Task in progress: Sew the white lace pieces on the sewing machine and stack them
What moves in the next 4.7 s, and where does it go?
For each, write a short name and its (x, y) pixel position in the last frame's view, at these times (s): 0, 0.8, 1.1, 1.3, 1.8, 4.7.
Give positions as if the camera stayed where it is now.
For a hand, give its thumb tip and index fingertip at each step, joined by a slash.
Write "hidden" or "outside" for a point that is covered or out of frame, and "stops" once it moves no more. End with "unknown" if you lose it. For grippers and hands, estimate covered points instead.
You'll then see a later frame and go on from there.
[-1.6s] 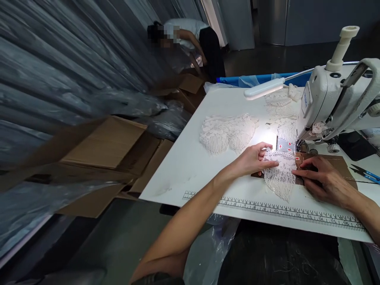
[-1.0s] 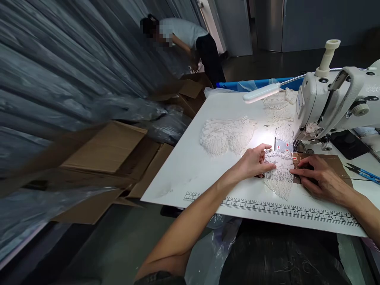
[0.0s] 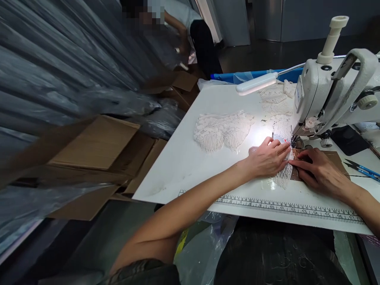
white lace piece: (282, 169) (283, 164) (284, 164) (285, 163) (285, 164) (285, 150)
left hand: (288, 161)/(288, 151) (286, 157)/(288, 149) (287, 157)/(289, 149) (288, 157)/(288, 149) (287, 162)/(286, 158) (284, 149)/(281, 153)
right hand: (299, 168)/(287, 164) (298, 164)/(287, 159) (298, 164)/(287, 159) (299, 164)/(288, 160) (299, 164)/(288, 158) (333, 181)/(323, 175)

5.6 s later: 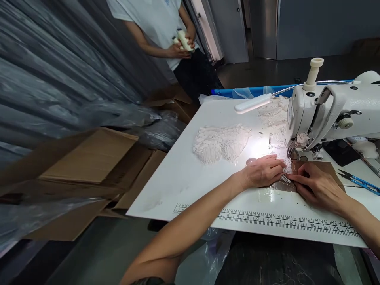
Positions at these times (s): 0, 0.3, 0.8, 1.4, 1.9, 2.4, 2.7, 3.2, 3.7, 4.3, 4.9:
white lace piece: (284, 162) (284, 162) (284, 162) (284, 161) (284, 160) (282, 157) (281, 155) (280, 151) (279, 147) (277, 144) (277, 142)
left hand: (284, 172)/(283, 172) (283, 174)/(284, 173) (286, 177)/(284, 177) (285, 175)/(283, 178) (283, 184)/(285, 181) (281, 183)/(282, 181) (281, 182)/(282, 178) (280, 178)/(283, 172) (282, 176)/(283, 165) (285, 175)/(284, 160) (285, 175)/(286, 155)
right hand: (297, 181)/(286, 177) (299, 183)/(287, 183) (302, 172)/(292, 171) (298, 170)/(288, 167) (297, 172)/(287, 169) (296, 172)/(288, 168) (296, 171)/(287, 166) (295, 168)/(289, 162) (295, 169)/(288, 163) (295, 167)/(289, 161) (298, 166)/(297, 156)

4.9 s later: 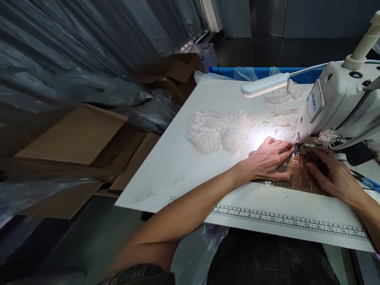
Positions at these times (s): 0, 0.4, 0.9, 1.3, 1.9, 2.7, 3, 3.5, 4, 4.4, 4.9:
white lace piece: hidden hidden hidden hidden (221, 133) (286, 185) (295, 208) (296, 172) (289, 177) (282, 177) (281, 176)
left hand: (292, 172)/(294, 151) (290, 145)/(291, 131) (289, 135)/(294, 123) (232, 127)/(236, 122) (235, 132)/(235, 139) (275, 172)/(270, 174) (288, 204)/(280, 202) (281, 158)/(282, 155) (298, 188)/(287, 159) (283, 172)/(281, 157) (280, 169)/(276, 155)
right hand: (308, 164)/(306, 152) (308, 161)/(303, 157) (316, 162)/(309, 157) (311, 163)/(306, 159) (309, 164)/(304, 160) (301, 178)/(293, 165) (305, 212)/(297, 207) (311, 161)/(314, 160) (297, 169)/(296, 163) (305, 167)/(297, 160) (303, 170)/(293, 158)

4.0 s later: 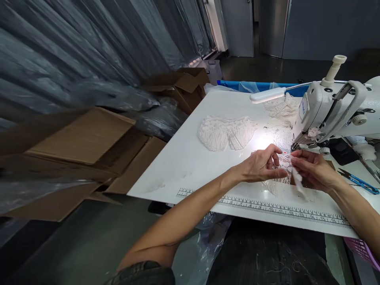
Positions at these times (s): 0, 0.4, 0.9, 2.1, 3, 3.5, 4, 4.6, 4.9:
white lace piece: (285, 169) (279, 172) (278, 172) (276, 172) (275, 172) (279, 174) (278, 176) stops
left hand: (292, 176)/(283, 156) (280, 167)/(278, 155) (277, 165)/(274, 154) (277, 166)/(274, 155) (274, 161)/(272, 153) (279, 161)/(276, 164) (285, 169)/(282, 163) (287, 174)/(284, 162) (287, 175)/(285, 161)
right hand: (291, 159)/(291, 158) (299, 163)/(292, 159) (297, 166)/(289, 157) (297, 178)/(284, 173) stops

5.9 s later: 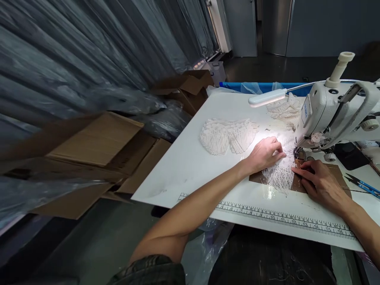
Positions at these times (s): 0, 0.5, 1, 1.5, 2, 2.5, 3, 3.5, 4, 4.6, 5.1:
white lace piece: (280, 170) (284, 184) (286, 183) (287, 183) (286, 181) (288, 185) (283, 176) (283, 172) (286, 174) stops
left hand: (284, 155)/(278, 155) (288, 170)/(286, 165) (295, 171)/(296, 152) (298, 172)/(296, 152) (291, 164)/(291, 152) (292, 164)/(290, 169) (290, 169)/(291, 161) (289, 168)/(289, 162) (293, 178)/(286, 166) (293, 175)/(287, 165) (290, 171)/(292, 162)
right hand: (302, 177)/(290, 172) (293, 176)/(288, 163) (296, 167)/(296, 170) (297, 167)/(296, 171) (306, 174)/(296, 171) (307, 188)/(294, 180) (300, 178)/(290, 169) (298, 176)/(288, 168) (316, 153)/(312, 157) (313, 156)/(306, 156) (302, 180)/(291, 174)

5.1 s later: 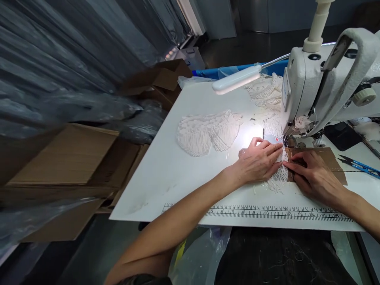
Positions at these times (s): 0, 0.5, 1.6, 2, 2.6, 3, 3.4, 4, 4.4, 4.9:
white lace piece: (277, 169) (275, 165) (276, 162) (277, 162) (278, 160) (277, 155) (275, 150) (276, 153) (276, 151) (277, 150)
left hand: (281, 162)/(282, 152) (279, 158)/(282, 148) (280, 157)/(281, 151) (280, 154)/(280, 152) (281, 151)/(280, 147) (278, 142)/(280, 138) (273, 142)/(275, 140) (276, 158)/(275, 160) (278, 152)/(276, 153) (278, 164)/(278, 165)
right hand: (294, 170)/(282, 164) (293, 168)/(281, 160) (293, 159)/(282, 159) (295, 160)/(282, 159) (293, 160)/(283, 153) (292, 157)/(284, 150) (315, 165)/(302, 156) (288, 165)/(284, 157) (287, 166)/(281, 156) (287, 182)/(281, 172)

